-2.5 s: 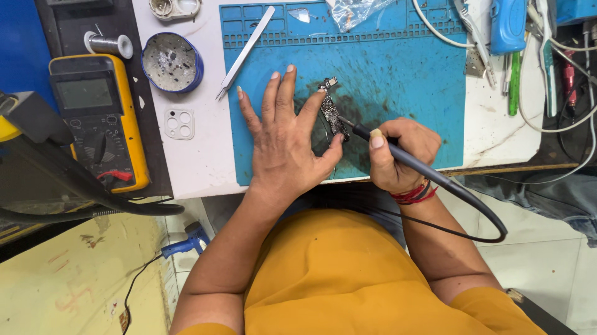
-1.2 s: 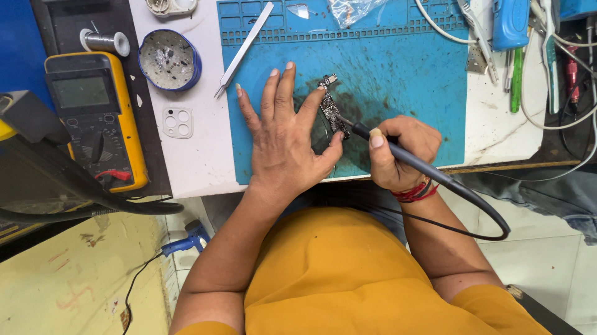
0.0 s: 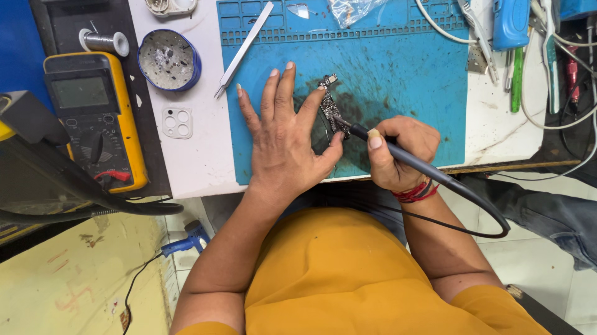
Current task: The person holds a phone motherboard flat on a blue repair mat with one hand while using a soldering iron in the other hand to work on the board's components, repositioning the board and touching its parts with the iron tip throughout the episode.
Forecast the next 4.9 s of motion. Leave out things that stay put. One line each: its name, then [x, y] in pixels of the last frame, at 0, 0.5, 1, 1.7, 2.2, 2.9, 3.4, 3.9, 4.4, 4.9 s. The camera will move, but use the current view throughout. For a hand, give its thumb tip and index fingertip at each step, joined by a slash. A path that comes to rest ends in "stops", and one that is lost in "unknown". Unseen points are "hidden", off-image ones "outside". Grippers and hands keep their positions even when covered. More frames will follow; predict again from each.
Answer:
grey-handled soldering iron: [416, 163] [415, 161] [418, 157] [426, 157] [417, 165] [410, 172] [411, 171] stops
left hand: [339, 138]/[319, 90] [339, 138]/[320, 89] [339, 137]/[319, 89] [319, 124]/[325, 104] [323, 124]/[323, 108] stops

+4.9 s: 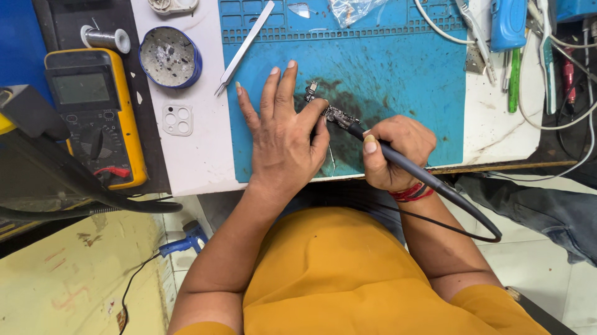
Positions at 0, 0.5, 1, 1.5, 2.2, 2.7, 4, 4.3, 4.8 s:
grey-handled soldering iron: [410, 167] [409, 137] [466, 61] [420, 164] [412, 168] [407, 168] [367, 140] [403, 140] [424, 161]
left hand: [324, 122]/[322, 107] [324, 121]/[315, 110] [325, 121]/[321, 104] [325, 124]/[325, 108] [326, 124]/[325, 110] [327, 124]/[325, 108] [321, 121]/[312, 99] [343, 138]/[315, 90] [338, 136]/[322, 89]
right hand: [370, 134]/[376, 135] [382, 112]/[391, 93] [448, 43]/[458, 17] [375, 134]/[381, 136] [369, 136]/[375, 139] [369, 137]/[375, 138] [345, 124]/[356, 99] [372, 118]/[387, 100] [379, 133]/[382, 134]

